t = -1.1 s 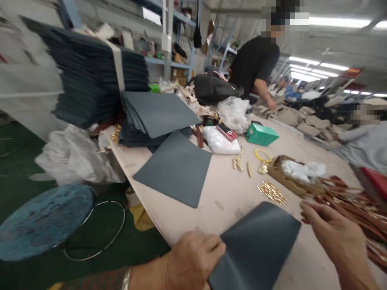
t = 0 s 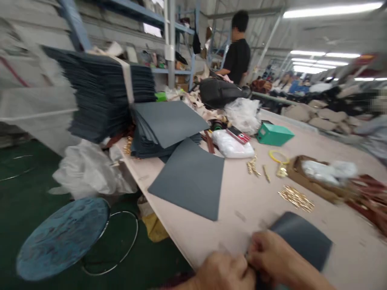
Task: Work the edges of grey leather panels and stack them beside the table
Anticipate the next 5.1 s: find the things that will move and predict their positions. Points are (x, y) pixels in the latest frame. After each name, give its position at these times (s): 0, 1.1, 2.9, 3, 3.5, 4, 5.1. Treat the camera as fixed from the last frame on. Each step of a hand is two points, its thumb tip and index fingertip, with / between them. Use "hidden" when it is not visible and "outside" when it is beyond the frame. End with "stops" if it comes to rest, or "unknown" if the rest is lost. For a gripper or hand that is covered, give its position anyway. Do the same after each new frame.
grey leather panel: (191, 180) hidden (199, 200) (209, 218) (220, 237) (221, 233) (225, 271)

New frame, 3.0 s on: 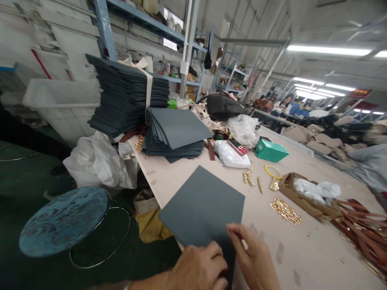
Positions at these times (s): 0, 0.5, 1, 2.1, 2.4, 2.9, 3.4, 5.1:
grey leather panel: (204, 213) (213, 230) (214, 229) (215, 260) (214, 269) (218, 254) (222, 248) (259, 264)
left hand: (220, 279)/(222, 275) (193, 248)/(194, 247) (178, 216)/(176, 205) unknown
right hand: (232, 233)/(228, 233) (218, 230)/(216, 234) (216, 224)/(215, 227) (228, 245)/(225, 251) (240, 259)/(239, 267) (229, 268)/(227, 275) (221, 249)/(220, 255) (311, 220)/(306, 221)

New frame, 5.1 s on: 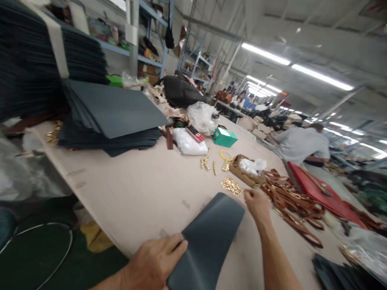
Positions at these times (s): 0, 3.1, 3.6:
left hand: outside/(184, 249) outside/(221, 244) (200, 285)/(210, 238)
right hand: (245, 193)/(243, 194) outside (198, 281)/(190, 269)

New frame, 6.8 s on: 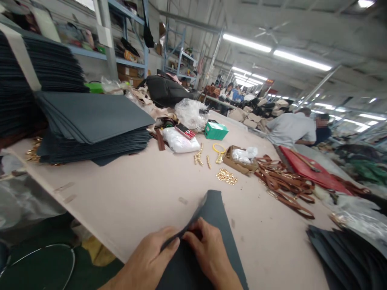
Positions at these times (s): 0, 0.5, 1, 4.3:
grey leather panel: (206, 246) (215, 233) (212, 237) outside
right hand: (188, 234)/(189, 238) (235, 191)/(231, 188) (231, 184)/(231, 186) outside

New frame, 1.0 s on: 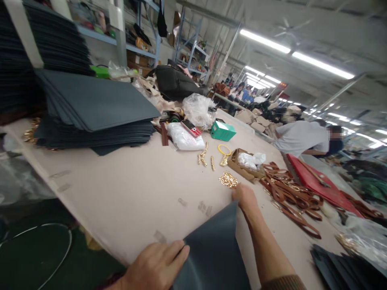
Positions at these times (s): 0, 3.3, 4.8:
grey leather panel: (103, 101) hidden (91, 96)
right hand: (235, 191)/(234, 193) outside unknown

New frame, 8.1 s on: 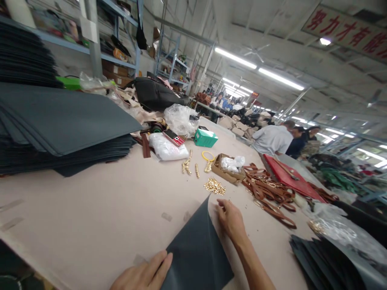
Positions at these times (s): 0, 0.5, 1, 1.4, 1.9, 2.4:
grey leather panel: hidden hidden (198, 264) (190, 266) (197, 252) (194, 263)
right hand: (217, 208)/(214, 204) (213, 192)/(215, 193) (219, 205)/(217, 207) (167, 261)/(163, 273) (166, 263)/(165, 263) (167, 260)/(167, 257)

